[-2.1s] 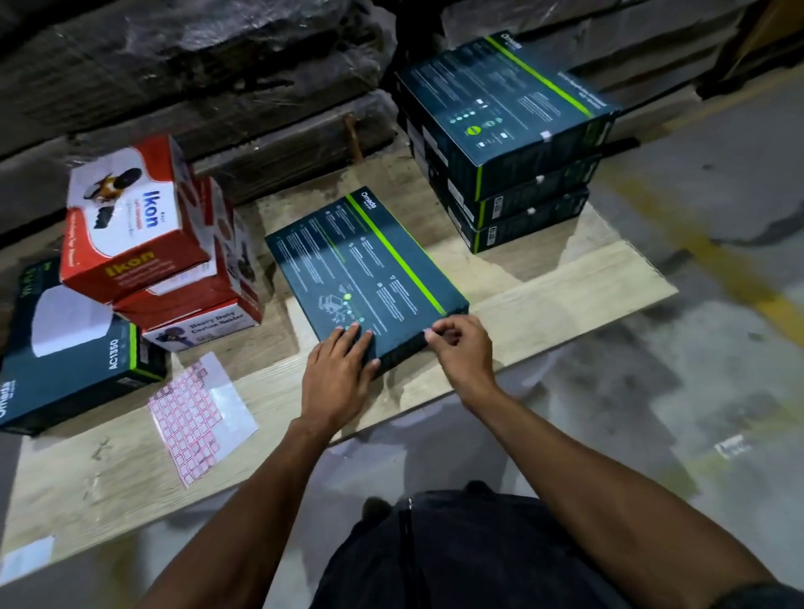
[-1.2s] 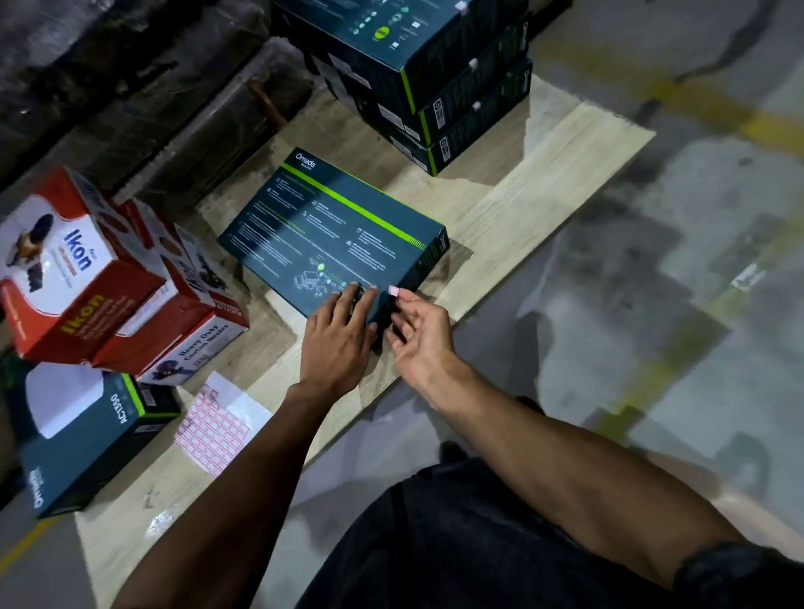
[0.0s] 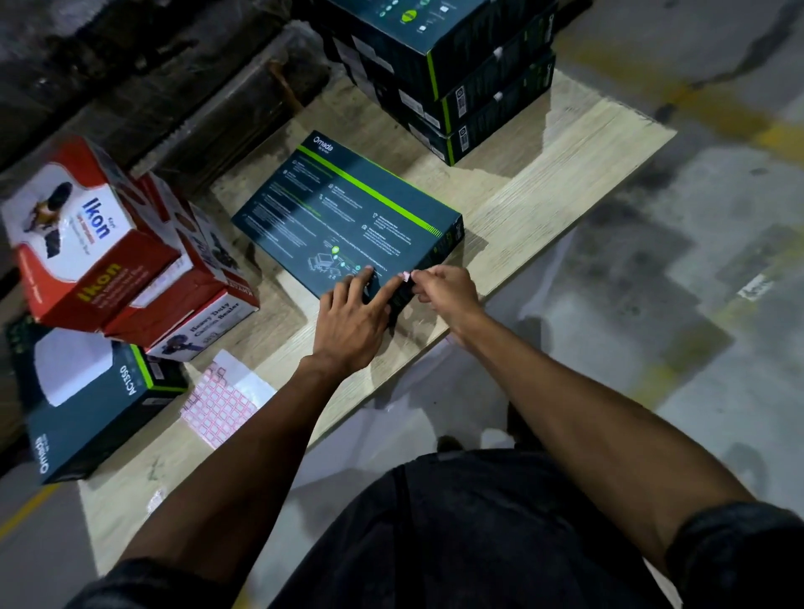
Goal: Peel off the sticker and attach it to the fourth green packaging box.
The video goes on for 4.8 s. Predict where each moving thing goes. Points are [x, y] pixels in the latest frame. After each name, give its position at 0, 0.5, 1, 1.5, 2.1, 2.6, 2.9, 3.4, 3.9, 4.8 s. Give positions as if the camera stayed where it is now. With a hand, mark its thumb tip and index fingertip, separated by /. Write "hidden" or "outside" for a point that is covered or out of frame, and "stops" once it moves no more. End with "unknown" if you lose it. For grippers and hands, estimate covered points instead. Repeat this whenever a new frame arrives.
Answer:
left hand: [386, 307]/[392, 276] [386, 309]/[392, 273] [385, 306]/[390, 268] [385, 307]/[395, 267] [389, 306]/[397, 269] [393, 306]/[400, 266] [396, 308]/[397, 274] [395, 301]/[375, 266] [392, 296]/[361, 280] [393, 295]/[365, 284]
right hand: [408, 271]/[410, 286] [402, 274]/[410, 282] [403, 271]/[412, 279] [402, 272]/[409, 279] [407, 273]/[413, 284] [442, 282]/[421, 254] [445, 279]/[415, 246] [430, 271]/[419, 254] [402, 275]/[389, 221] [402, 275]/[390, 225]

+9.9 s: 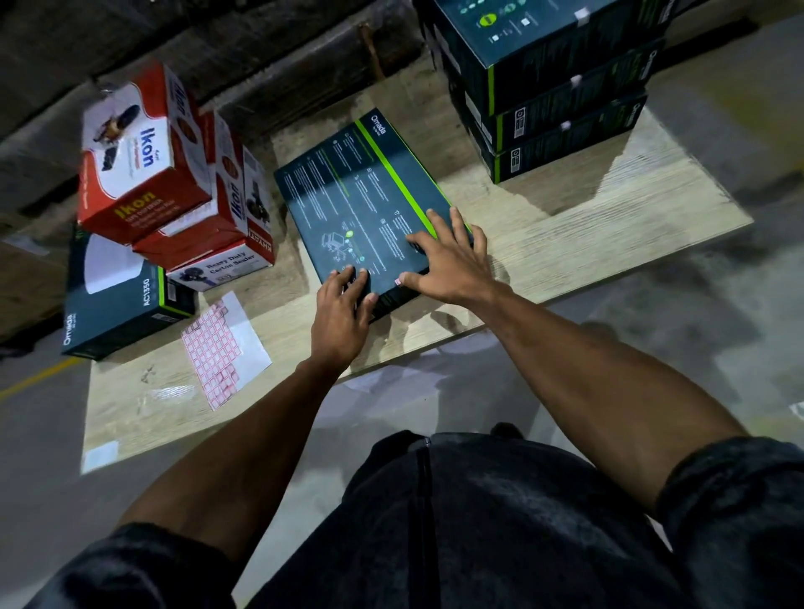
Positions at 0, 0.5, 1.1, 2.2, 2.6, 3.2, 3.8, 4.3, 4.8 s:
dark green Omada box: [371, 208] [368, 207] [367, 208] [370, 209] [371, 209] [363, 240] [320, 273] [319, 271] [340, 261]
small pink sticker: [398, 281] hidden hidden [305, 131] stops
left hand: [371, 294]/[361, 272] [371, 295]/[361, 272] [372, 294]/[361, 271] [371, 294]/[361, 273] [371, 294]/[362, 273] [354, 334]/[346, 306] [286, 357]/[277, 336] [380, 348]/[315, 340] [382, 364]/[327, 347]
right hand: [399, 276]/[409, 239] [400, 278]/[408, 239] [399, 274]/[409, 241] [399, 284]/[411, 245] [398, 284]/[411, 246] [416, 331]/[404, 279] [362, 356]/[367, 330] [296, 306]/[254, 268] [294, 283]/[279, 253]

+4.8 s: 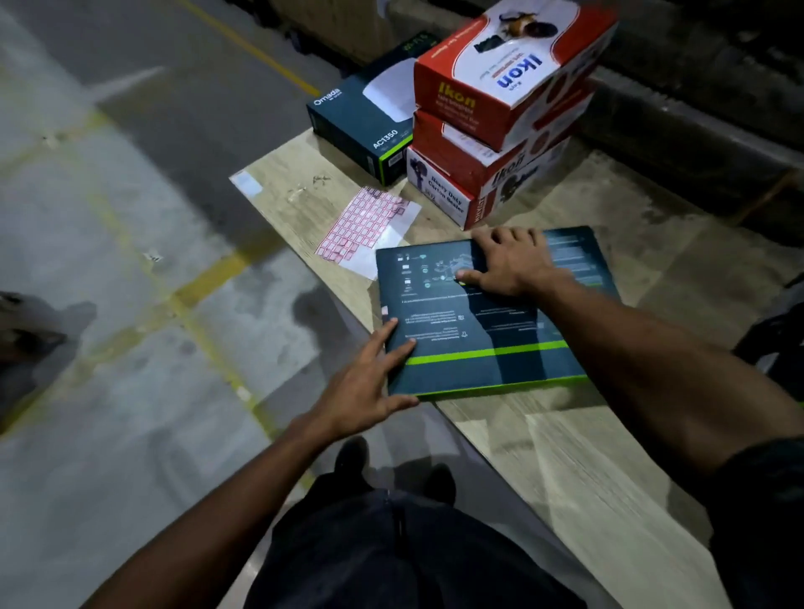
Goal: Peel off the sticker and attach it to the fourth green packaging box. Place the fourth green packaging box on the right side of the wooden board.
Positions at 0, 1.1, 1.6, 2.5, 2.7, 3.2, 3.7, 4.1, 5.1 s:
dark green Omada box: [498, 310] [496, 341] [561, 310] [560, 291] [559, 294] [557, 288] [564, 294] stops
left hand: [418, 397]/[410, 335] [436, 325]/[371, 291] [511, 243]/[515, 192] [457, 323]/[470, 291] [459, 323]/[471, 292] [456, 324]/[468, 294] [348, 263]/[362, 246] [326, 249]/[339, 236] [330, 249]/[341, 237]
right hand: [454, 270]/[477, 237] [535, 296]/[558, 281] [608, 343]/[691, 305] [609, 306]/[658, 305] [604, 315]/[645, 309] [534, 356]/[561, 342] [421, 288]/[441, 280] [358, 256]/[367, 249] [352, 250]/[353, 247]

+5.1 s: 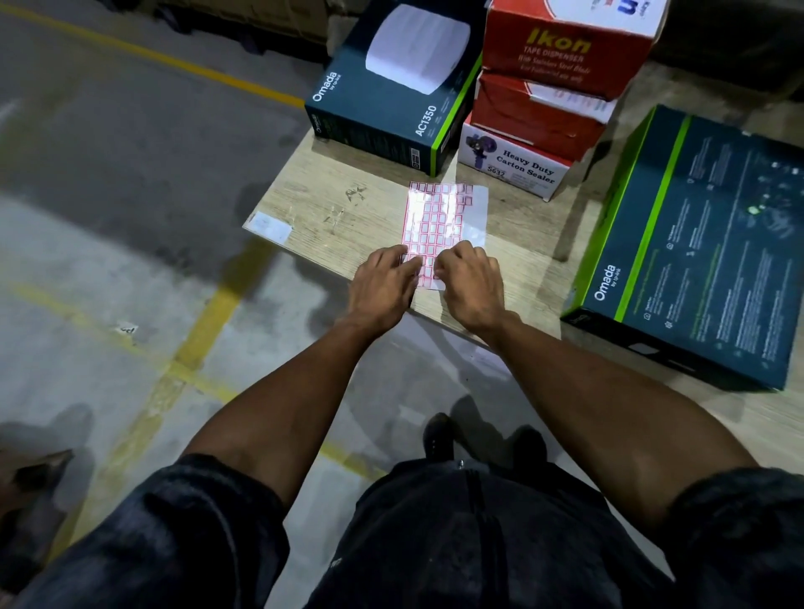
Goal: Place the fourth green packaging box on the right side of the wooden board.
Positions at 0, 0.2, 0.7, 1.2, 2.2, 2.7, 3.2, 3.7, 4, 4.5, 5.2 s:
dark green Omada box: [701, 241] [701, 241] [701, 241] [701, 241] [722, 245] [723, 247] [723, 249] [725, 249] [721, 243] [733, 248] [735, 248]
small pink sticker: hidden [444, 276] [539, 277] [612, 309] [770, 380] [731, 365] [739, 369] [733, 366] [720, 356] [723, 358] [716, 356]
left hand: [414, 276]/[416, 256] [413, 277]/[416, 255] [416, 281]/[415, 255] [531, 294]/[528, 255] [645, 345]/[666, 325] [651, 366]/[685, 336] [672, 375]/[697, 340] [680, 376]/[702, 340] [648, 354]/[701, 337] [681, 380]/[704, 336] [687, 380]/[706, 340]
right hand: [442, 268]/[439, 264] [449, 279]/[444, 278] [545, 300]/[541, 282] [697, 364]/[732, 324] [737, 396]/[766, 377] [715, 385]/[720, 354] [728, 383]/[736, 360] [719, 381]/[724, 368] [723, 352]/[708, 363] [717, 354]/[710, 365] [712, 349]/[704, 362]

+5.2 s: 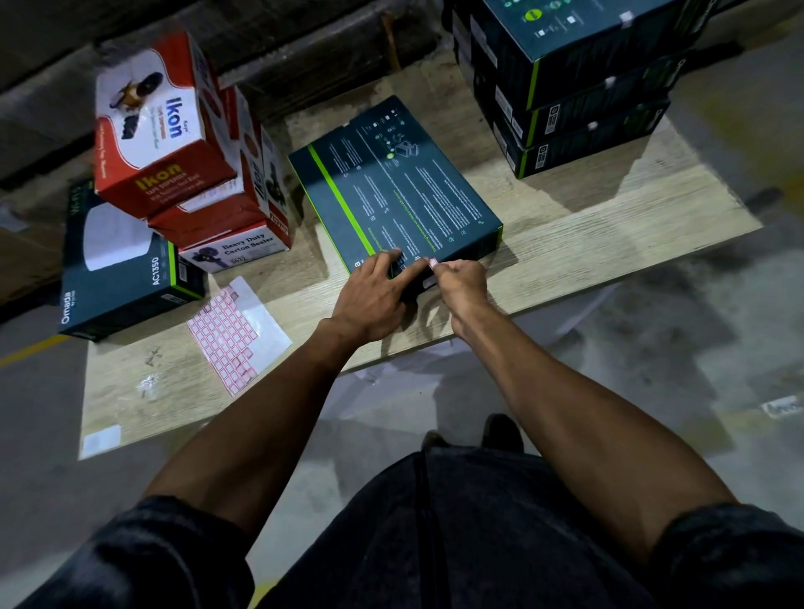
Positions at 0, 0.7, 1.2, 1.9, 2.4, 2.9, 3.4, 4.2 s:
left hand: [407, 299]/[421, 258] [415, 299]/[425, 254] [421, 294]/[428, 252] [413, 278]/[407, 248] [411, 279]/[405, 254] [410, 279]/[404, 256] [414, 278]/[405, 263] [408, 280]/[394, 244]
right hand: [431, 259]/[427, 273] [432, 262]/[430, 275] [433, 263]/[430, 279] [448, 255]/[449, 241] [431, 251]/[431, 220] [428, 260]/[429, 220] stops

